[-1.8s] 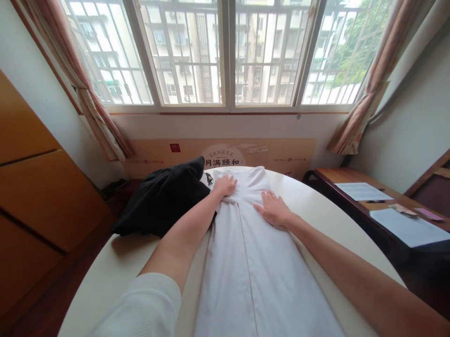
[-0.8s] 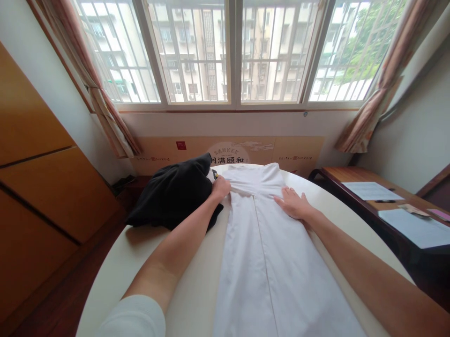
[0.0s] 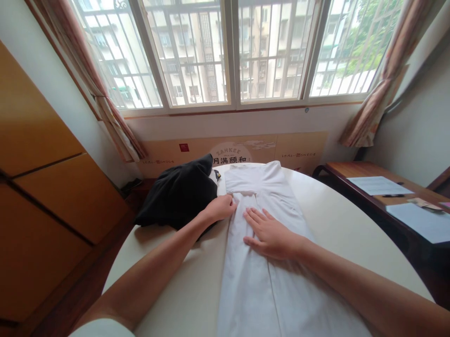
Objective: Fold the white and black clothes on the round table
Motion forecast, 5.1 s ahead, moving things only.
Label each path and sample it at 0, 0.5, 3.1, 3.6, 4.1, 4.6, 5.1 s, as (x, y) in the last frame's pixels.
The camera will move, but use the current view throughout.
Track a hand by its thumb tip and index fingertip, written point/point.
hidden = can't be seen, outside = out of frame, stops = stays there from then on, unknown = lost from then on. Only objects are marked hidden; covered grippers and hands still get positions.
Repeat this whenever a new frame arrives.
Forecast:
white T-shirt: (269, 255) (267, 256) (268, 249) (266, 245) (268, 243) (267, 238) (263, 241)
left hand: (236, 205)/(232, 211) (235, 205)/(232, 211) (240, 220)/(244, 212) outside/(282, 311) outside (246, 239)/(239, 228) (240, 227)/(233, 239)

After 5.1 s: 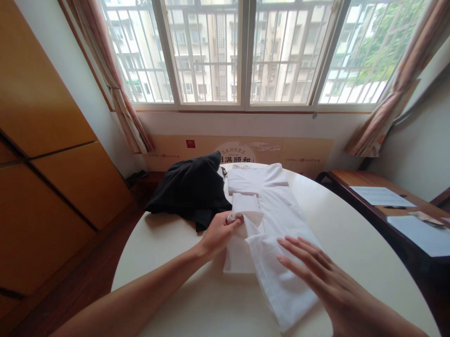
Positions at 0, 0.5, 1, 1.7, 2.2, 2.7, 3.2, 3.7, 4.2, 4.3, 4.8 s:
white T-shirt: (269, 232) hidden (278, 246) (275, 215) (268, 203) (269, 203) (276, 220) (290, 215) (296, 206) (300, 207) (330, 211)
left hand: (248, 217)/(240, 229) (251, 228)/(247, 229) (254, 268)/(258, 270) unknown
right hand: outside/(276, 259) (311, 225)/(305, 236) (314, 269)/(303, 266) (296, 178)/(291, 176) (284, 179)/(283, 179) (267, 186)/(274, 180) (278, 197)/(282, 189) (295, 194)/(300, 187) (282, 198)/(286, 191) (276, 201)/(280, 192) (285, 199)/(284, 191)

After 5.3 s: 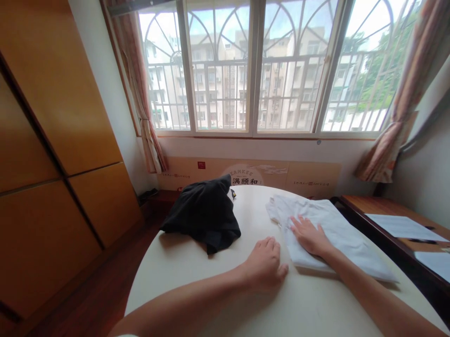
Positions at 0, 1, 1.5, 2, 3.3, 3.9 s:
black T-shirt with pink lettering: (204, 213) (216, 210) (259, 232) (266, 249) (269, 254) (272, 258)
left hand: (288, 267)/(280, 250) (223, 180)/(222, 183) (260, 183)/(252, 189) (261, 213)/(256, 215) (232, 198)/(233, 201) (239, 224)/(249, 213)
right hand: (294, 228)/(291, 219) (294, 228)/(293, 221) (288, 222)/(291, 217) (301, 207)/(299, 209) unknown

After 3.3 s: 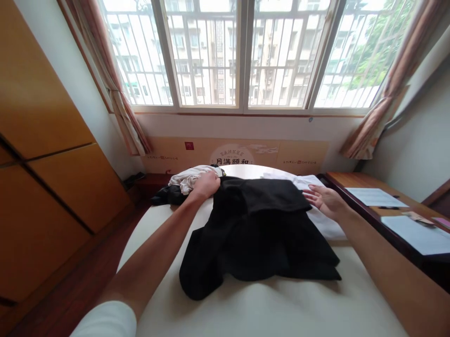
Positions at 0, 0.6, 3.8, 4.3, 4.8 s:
black T-shirt with pink lettering: (257, 229) (260, 232) (254, 231) (263, 238) (261, 239)
left hand: (219, 177)/(220, 180) (227, 203)/(237, 192) (276, 325)/(280, 322) unknown

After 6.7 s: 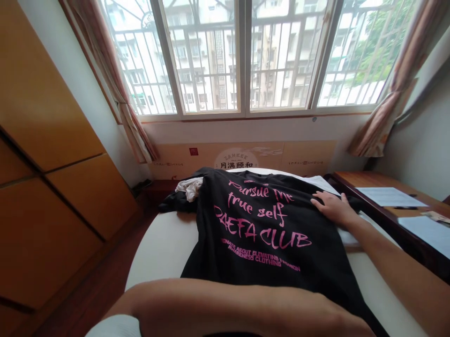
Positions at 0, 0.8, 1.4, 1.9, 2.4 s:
right hand: (312, 199)/(311, 197) (315, 197)/(315, 196) (311, 193)/(318, 199) (275, 183)/(269, 178) (267, 177)/(270, 170)

